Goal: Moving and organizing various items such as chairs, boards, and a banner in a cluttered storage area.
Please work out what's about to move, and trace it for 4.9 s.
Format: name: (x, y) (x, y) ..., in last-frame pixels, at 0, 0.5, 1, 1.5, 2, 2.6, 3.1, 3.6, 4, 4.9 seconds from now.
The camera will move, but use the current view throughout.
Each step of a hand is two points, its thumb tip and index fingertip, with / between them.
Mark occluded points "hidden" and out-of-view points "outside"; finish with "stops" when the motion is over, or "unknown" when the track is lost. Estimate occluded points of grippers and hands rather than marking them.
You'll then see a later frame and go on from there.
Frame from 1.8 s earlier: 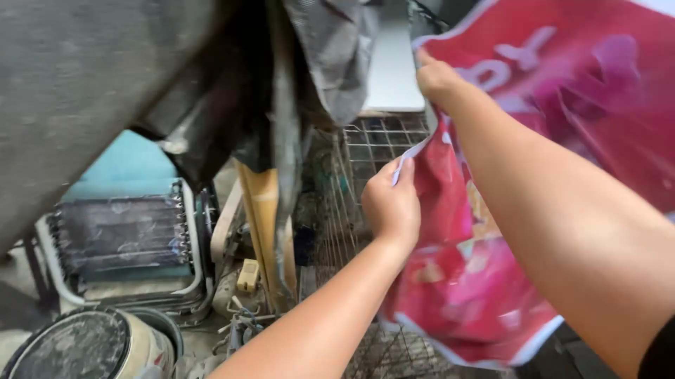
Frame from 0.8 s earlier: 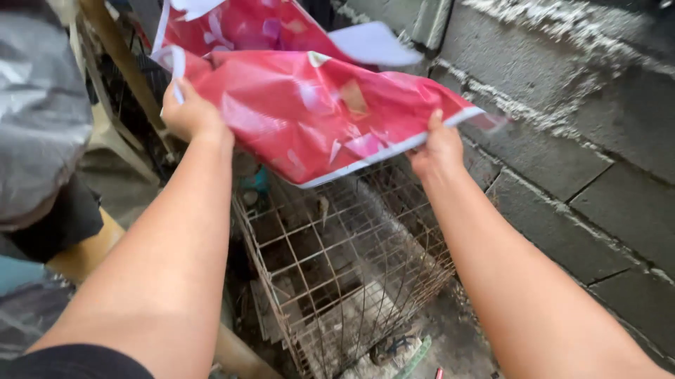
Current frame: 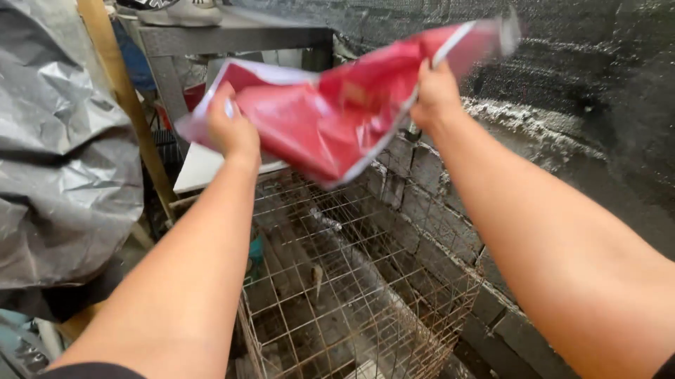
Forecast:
red Happy New Year banner: (327, 111) (313, 152) (349, 186) (340, 201) (359, 212) (344, 181) (337, 180) (334, 175) (343, 188) (345, 188)
left hand: (239, 114)/(237, 104) (243, 198)/(225, 186) (252, 208)/(229, 196) (231, 218)/(215, 206) (342, 153)/(339, 151) (265, 178)/(221, 155) (254, 175)/(224, 143) (241, 219)/(220, 223) (237, 211)/(241, 214) (259, 310)/(283, 316)
right hand: (423, 74)/(419, 70) (428, 184)/(424, 175) (458, 206)/(460, 197) (425, 257)/(416, 270) (371, 244)/(384, 229) (386, 292)/(392, 266) (391, 287)/(396, 259) (442, 274)/(444, 287) (454, 270)/(452, 269) (320, 318)/(332, 274)

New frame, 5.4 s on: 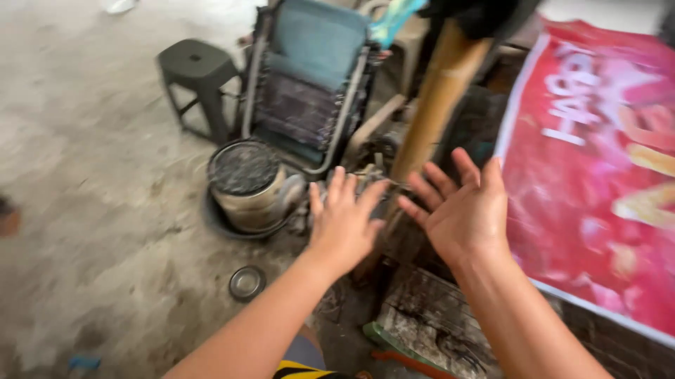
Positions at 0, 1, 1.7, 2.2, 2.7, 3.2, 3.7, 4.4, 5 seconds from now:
dark woven plastic stool: (198, 79) (198, 79) (198, 79) (198, 79) (198, 79) (198, 79) (256, 90) (178, 77) (111, 35)
left hand: (391, 225)/(395, 187) outside outside outside (76, 45)/(84, 51) (115, 40)/(120, 46) (102, 29)/(110, 40) outside outside
right hand: (496, 164)/(441, 159) outside outside outside (140, 34)/(143, 48) (197, 70)/(211, 84) (217, 64)/(229, 75) (130, 51)/(141, 50) (49, 7)/(71, 11)

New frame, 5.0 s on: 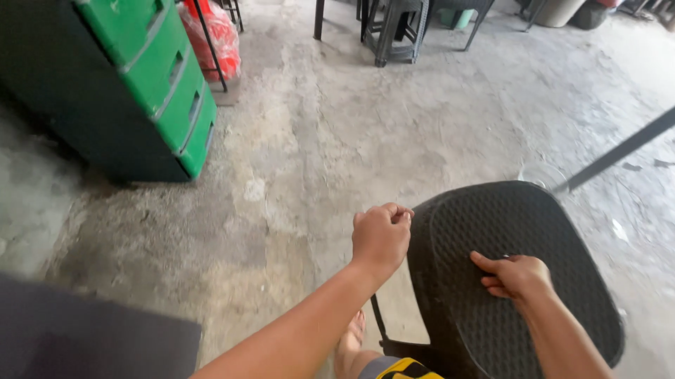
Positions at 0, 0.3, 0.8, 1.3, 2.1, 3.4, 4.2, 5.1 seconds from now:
dark woven plastic stool: (501, 274) (456, 277) (442, 261) (392, 137) outside (353, 42) stops
left hand: (409, 216)/(411, 217) (386, 226)/(372, 210) (390, 275)/(327, 224) (335, 165)/(296, 137) (378, 5)/outside outside/(416, 8) outside outside
right hand: (477, 258)/(497, 274) (429, 236)/(442, 252) (419, 213)/(430, 229) (366, 122)/(397, 130) outside outside outside outside

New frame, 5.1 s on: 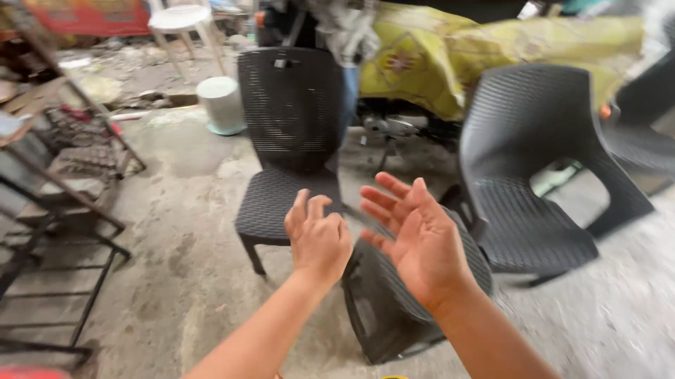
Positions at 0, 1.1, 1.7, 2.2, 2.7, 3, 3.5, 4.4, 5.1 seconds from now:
black woven plastic armchair: (538, 184) (538, 184) (538, 184) (538, 184) (538, 184) (538, 184) (538, 184) (538, 184) (597, 160)
left hand: (362, 226)/(359, 209) (249, 204)/(255, 209) (383, 120)/(367, 97) (298, 173)/(296, 172) (309, 108)/(321, 112) (355, 83)/(367, 65) (511, 264)/(532, 252) (673, 329)/(636, 320) (518, 198)/(485, 188)
right hand: (420, 175)/(361, 180) (332, 83)/(319, 96) (354, 114)/(319, 112) (334, 108)/(326, 118) (297, 102)/(284, 102) (369, 106)/(358, 98) outside/(667, 318) outside outside

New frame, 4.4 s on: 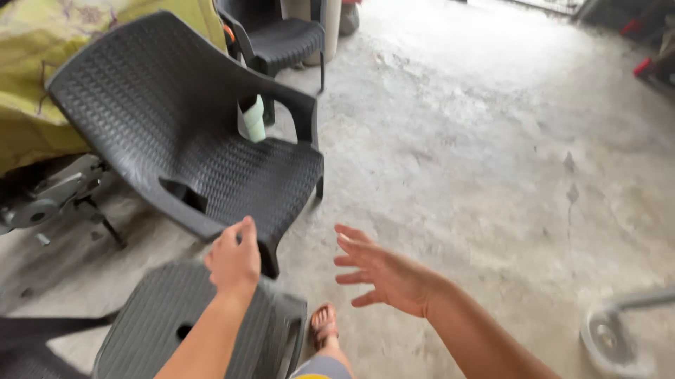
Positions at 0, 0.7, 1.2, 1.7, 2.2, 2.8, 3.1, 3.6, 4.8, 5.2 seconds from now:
black woven plastic armchair: (200, 147) (196, 94) (188, 87) (208, 46) (231, 10) outside outside outside (139, 0) outside
left hand: (254, 218)/(251, 222) (176, 164)/(143, 173) (158, 172)/(130, 193) (132, 136)/(149, 144) (140, 84)/(157, 93) (116, 17)/(132, 27) (126, 24)/(137, 29) (112, 43)/(127, 46) (45, 72)/(51, 86) (61, 54)/(72, 74)
right hand: (347, 233)/(337, 223) (266, 81)/(274, 82) (260, 62)/(271, 70) (304, 18)/(305, 40) (338, 5)/(343, 31) outside outside outside outside outside/(244, 4)

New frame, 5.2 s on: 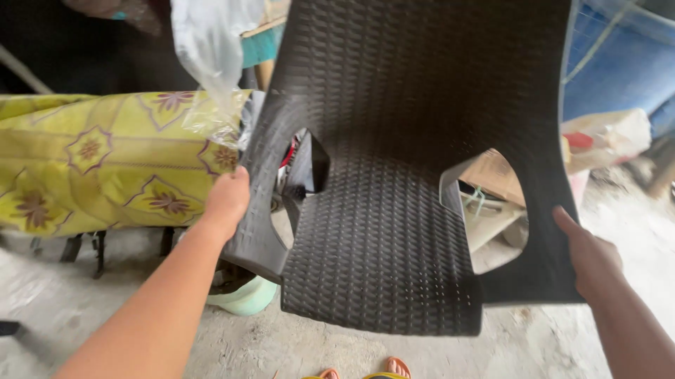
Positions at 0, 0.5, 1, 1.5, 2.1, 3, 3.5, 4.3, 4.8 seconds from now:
black woven plastic armchair: (395, 168) (378, 173) (387, 165) (369, 161) (381, 174) (398, 171) (423, 180) (507, 245) hidden
left hand: (235, 165)/(237, 182) (226, 188)/(220, 199) (233, 175)/(234, 200) (217, 201)/(215, 213) (256, 209)/(251, 220) (285, 204)/(276, 211) (301, 212)/(291, 222) outside unknown
right hand: (554, 210)/(555, 239) (553, 218)/(553, 249) (537, 218)/(543, 248) (514, 226)/(517, 269) (517, 224)/(521, 251) (540, 243)/(544, 247) (571, 271)/(573, 276) outside unknown

